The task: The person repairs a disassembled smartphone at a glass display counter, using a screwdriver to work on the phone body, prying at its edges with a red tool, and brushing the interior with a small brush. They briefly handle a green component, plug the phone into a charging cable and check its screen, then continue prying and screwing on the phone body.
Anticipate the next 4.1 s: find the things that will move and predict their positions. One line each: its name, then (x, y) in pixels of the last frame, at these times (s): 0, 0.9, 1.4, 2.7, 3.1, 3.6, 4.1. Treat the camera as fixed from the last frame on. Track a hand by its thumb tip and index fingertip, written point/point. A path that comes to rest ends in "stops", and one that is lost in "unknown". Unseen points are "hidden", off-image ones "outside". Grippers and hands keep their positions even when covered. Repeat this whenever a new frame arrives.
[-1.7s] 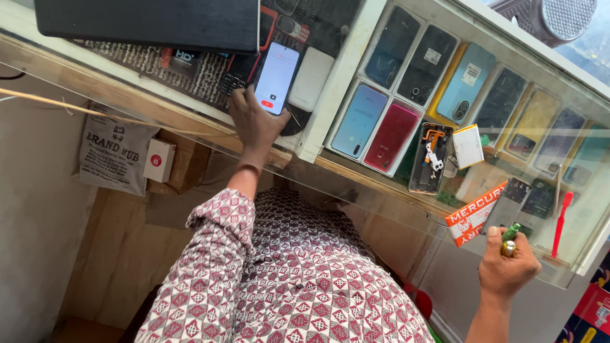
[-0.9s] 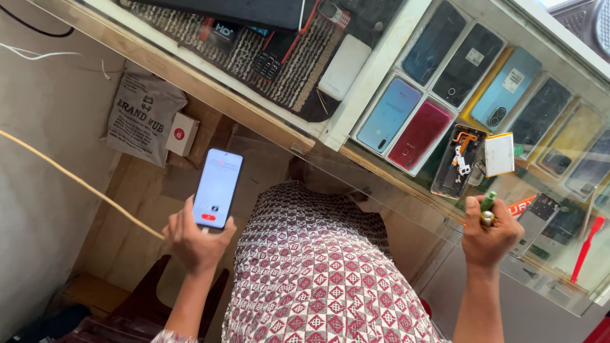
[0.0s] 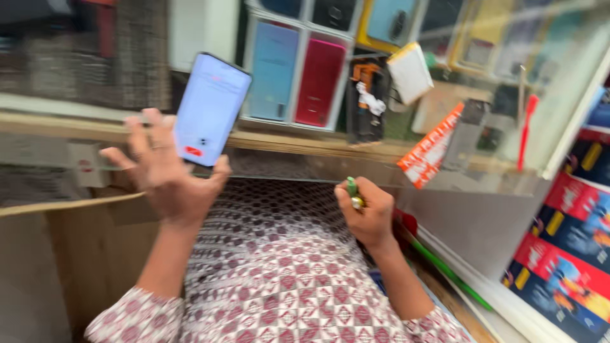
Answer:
black smartphone: (210, 111) (210, 110) (210, 110) (210, 110) (210, 110) (216, 102) (181, 102)
beige charging cable: (67, 204) (90, 190) (90, 190) (90, 190) (90, 190) (8, 188) outside
green screwdriver: (352, 187) (334, 174) (338, 176) (355, 191) (351, 186) (368, 188) (379, 174)
yellow screwdriver: (357, 203) (363, 199) (379, 189) (397, 188) (374, 199) (414, 183) (426, 172)
left hand: (221, 153)/(167, 113) (336, 172)/(355, 176) (350, 182)/(352, 179) (349, 193)/(360, 199) (346, 191)/(356, 195) (238, 137)/(183, 75) (207, 141)/(146, 86)
right hand: (340, 187)/(346, 191) (344, 191)/(340, 184) (357, 187)/(362, 182) (380, 182)/(384, 178) (354, 192)/(360, 176) (390, 173)/(399, 162) (401, 159)/(412, 149)

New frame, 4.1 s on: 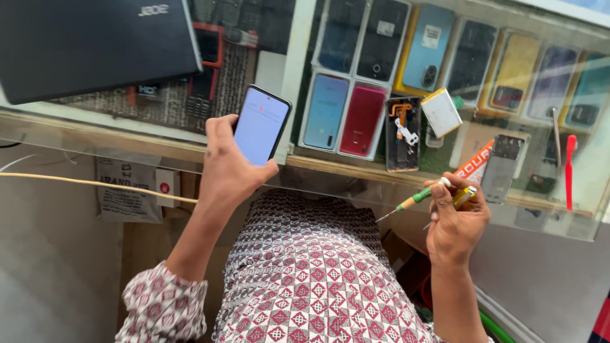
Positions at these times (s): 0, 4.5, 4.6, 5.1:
black smartphone: (259, 126) (174, 308) (195, 200) (255, 161)
beige charging cable: (100, 184) (207, 304) (96, 236) (37, 220)
green screwdriver: (416, 199) (544, 189) stops
yellow screwdriver: (461, 198) (519, 246) (527, 244) (436, 200)
left hand: (271, 160)/(234, 117) (159, 336)/(143, 165) (200, 231)/(201, 139) (252, 204)/(244, 117)
right hand: (436, 186)/(446, 177) (504, 244)/(506, 240) (506, 237)/(509, 237) (415, 194)/(421, 188)

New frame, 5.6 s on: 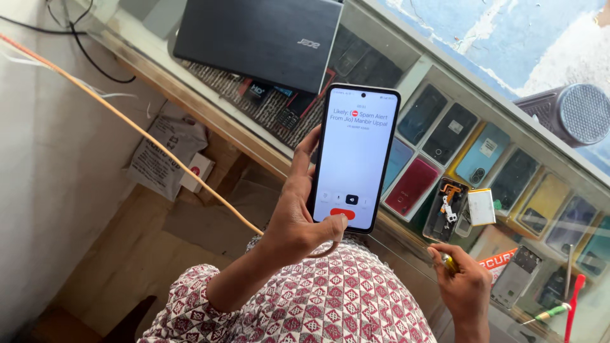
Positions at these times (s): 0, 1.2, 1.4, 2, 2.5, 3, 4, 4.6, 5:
black smartphone: (356, 158) (318, 158) (311, 159) (284, 166) (253, 213) (274, 172) (312, 133) stops
beige charging cable: (143, 131) (139, 132) (140, 136) (137, 142) (128, 134) (132, 152) (227, 153) stops
yellow screwdriver: (448, 263) (430, 256) (428, 254) (425, 258) (420, 267) (420, 291) (494, 323) (490, 278) (574, 337)
orange and white Mercury packet: (496, 264) (496, 264) (496, 264) (496, 264) (496, 264) (496, 264) (496, 264) (508, 279) (511, 270)
grey disassembled phone body: (516, 276) (516, 276) (516, 276) (516, 276) (516, 276) (516, 276) (516, 276) (511, 264) (597, 328)
left hand: (336, 219)/(317, 127) (307, 210)/(286, 131) (303, 207)/(280, 133) (282, 207)/(263, 142) (242, 203)/(259, 197) (272, 151)/(270, 147) (283, 162)/(278, 162) (456, 275)/(466, 244) (457, 270)/(463, 246)
right hand: (431, 251)/(437, 246) (413, 244)/(420, 241) (410, 243)/(417, 239) (406, 248)/(414, 244) (403, 256)/(409, 251) (404, 278)/(411, 274) (485, 306)/(489, 309) (476, 268)/(511, 268) (579, 337)/(573, 311)

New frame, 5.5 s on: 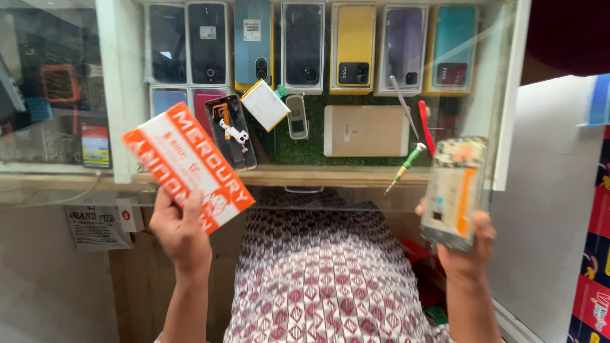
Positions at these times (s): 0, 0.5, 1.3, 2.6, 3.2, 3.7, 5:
yellow screwdriver: hidden hidden (362, 192) (402, 153) (373, 176) (369, 176) (357, 200)
orange and white Mercury packet: (189, 167) (185, 156) (317, 150) (335, 141) stops
grey disassembled phone body: (454, 192) (467, 200) (343, 160) (335, 157) (334, 164) (333, 168) (326, 171)
left hand: (195, 190)/(190, 178) (199, 192)/(166, 174) (308, 166)/(312, 165) (336, 151)/(314, 117) (338, 154)/(313, 131) (332, 140)/(320, 131) (331, 150)/(318, 137)
right hand: (487, 212)/(441, 186) (497, 232)/(473, 199) (335, 195)/(359, 159) (387, 146)/(389, 148) (361, 165)/(358, 157) (359, 166)/(359, 157) (345, 184)/(349, 177)

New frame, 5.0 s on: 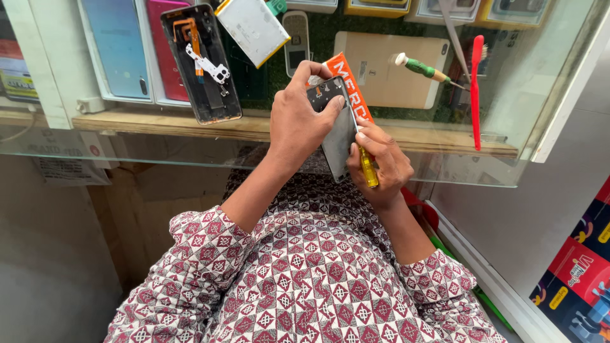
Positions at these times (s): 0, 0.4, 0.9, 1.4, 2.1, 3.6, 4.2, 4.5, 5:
yellow screwdriver: (367, 164) (368, 166) (369, 177) (371, 182) stops
right hand: (354, 143)/(360, 135) (355, 143)/(360, 136) (359, 154)/(364, 145) (360, 157)/(365, 149) stops

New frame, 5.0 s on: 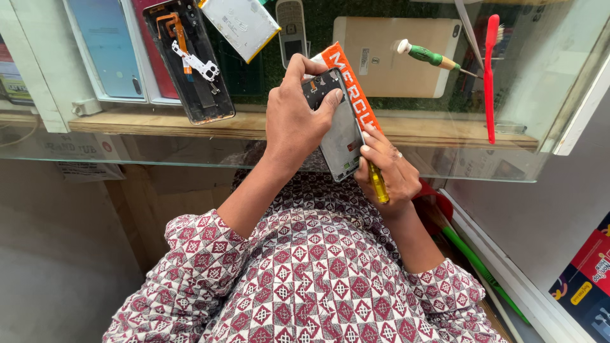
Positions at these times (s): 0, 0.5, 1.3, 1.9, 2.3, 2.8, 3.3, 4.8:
yellow screwdriver: (376, 179) (374, 178) (374, 174) (371, 171) (373, 167) (373, 170) (370, 160) (369, 158)
right hand: (362, 153)/(367, 146) (362, 151)/(365, 145) (362, 149)/(364, 142) (360, 143)/(362, 138) (359, 143)/(362, 136) (359, 142)/(362, 136) (357, 135)/(360, 128) (354, 132)/(357, 125)

